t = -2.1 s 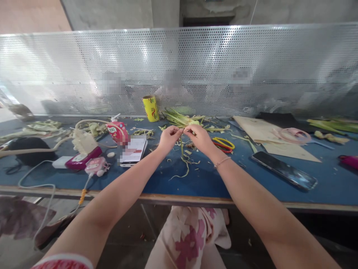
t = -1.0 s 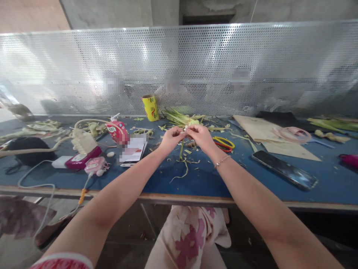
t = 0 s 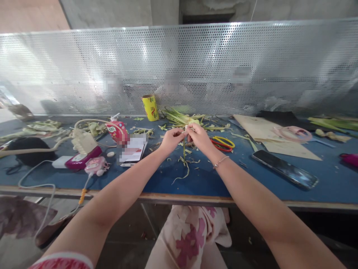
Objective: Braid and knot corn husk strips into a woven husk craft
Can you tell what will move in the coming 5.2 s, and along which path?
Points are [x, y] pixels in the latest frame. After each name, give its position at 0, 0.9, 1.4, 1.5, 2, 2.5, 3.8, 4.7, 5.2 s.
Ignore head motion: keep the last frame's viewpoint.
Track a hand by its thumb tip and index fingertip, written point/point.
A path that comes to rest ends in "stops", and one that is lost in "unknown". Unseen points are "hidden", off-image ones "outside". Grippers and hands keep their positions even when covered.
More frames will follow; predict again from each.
left hand: [191, 133]/[186, 137] [185, 133]/[182, 136] [187, 137]/[183, 141] [188, 138]/[183, 141] [190, 131]/[185, 138] [185, 130]/[183, 136] stops
right hand: [184, 126]/[187, 132] [186, 136]/[187, 137] [184, 134]/[182, 135] [184, 134]/[182, 134] [183, 131]/[187, 133] [182, 130]/[187, 133] [186, 122]/[184, 133] [183, 128]/[185, 134] [184, 132]/[186, 133]

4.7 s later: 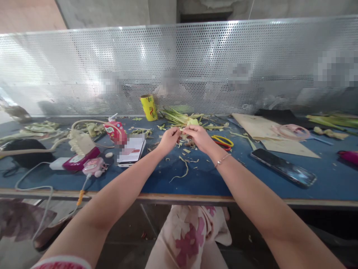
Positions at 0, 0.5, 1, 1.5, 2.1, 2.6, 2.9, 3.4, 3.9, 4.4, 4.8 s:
left hand: [182, 130]/[181, 136] [180, 129]/[180, 133] [182, 130]/[179, 130] [183, 129]/[180, 130] [180, 129]/[178, 128] [187, 132]/[183, 131] [192, 136]/[183, 132] [191, 136]/[182, 131] [190, 135]/[186, 129] [187, 130]/[184, 130] [185, 131]/[184, 131]
right hand: [181, 127]/[184, 134] [182, 131]/[185, 132] [184, 129]/[184, 128] [185, 125]/[182, 126] [183, 126]/[186, 131] [186, 124]/[188, 128] stops

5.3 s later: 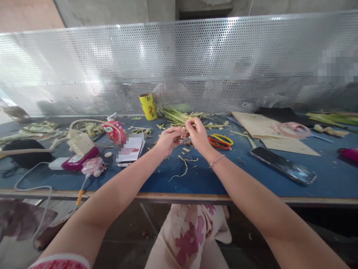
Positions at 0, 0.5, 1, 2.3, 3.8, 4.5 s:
left hand: [186, 130]/[183, 130] [186, 128]/[180, 132] [180, 127]/[178, 130] [178, 125]/[175, 128] [177, 125]/[174, 129] [180, 127]/[177, 130]
right hand: [185, 121]/[188, 126] [185, 123]/[187, 128] [184, 124]/[185, 128] [195, 116]/[190, 122] [180, 125]/[181, 129] [184, 120]/[181, 124]

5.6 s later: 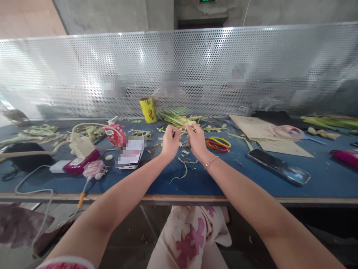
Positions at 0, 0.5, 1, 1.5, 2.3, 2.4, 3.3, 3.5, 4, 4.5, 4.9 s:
braided corn husk piece: [183, 130] [181, 130] [180, 133] [179, 132] [181, 128] [181, 128] [182, 129] [183, 130] [182, 130] [178, 128] [176, 129]
right hand: [187, 122]/[186, 128] [180, 128]/[182, 137] [185, 128]/[189, 134] [179, 131]/[185, 135] [180, 125]/[184, 132] [180, 125]/[185, 132] [185, 128]/[187, 127] [186, 128]/[188, 128] [184, 128]/[188, 129] [178, 132]/[181, 133] [176, 135]/[175, 133]

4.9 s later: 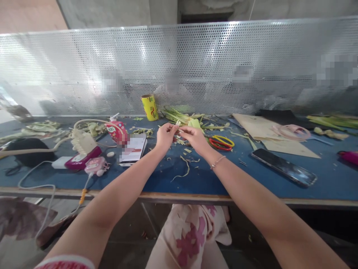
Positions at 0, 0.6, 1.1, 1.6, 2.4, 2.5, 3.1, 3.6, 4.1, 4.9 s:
left hand: [179, 124]/[176, 131] [180, 127]/[179, 134] [180, 125]/[179, 134] [181, 130]/[181, 133] [182, 128]/[181, 130] [181, 128]/[180, 131] [182, 127]/[179, 133] stops
right hand: [178, 133]/[177, 131] [180, 131]/[179, 130] [181, 127]/[183, 131] [182, 127]/[184, 130] [180, 130]/[184, 131] [179, 130]/[184, 132] [186, 126]/[184, 129] [187, 123]/[184, 127] [183, 130]/[186, 128] [181, 129]/[185, 131]

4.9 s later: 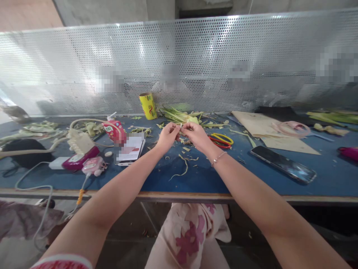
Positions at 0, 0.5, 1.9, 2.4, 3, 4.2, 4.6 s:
left hand: [182, 125]/[179, 130] [182, 128]/[179, 131] [180, 129]/[179, 130] [180, 136]/[180, 130] [181, 134]/[178, 130] [184, 131]/[176, 129] [185, 132]/[177, 129]

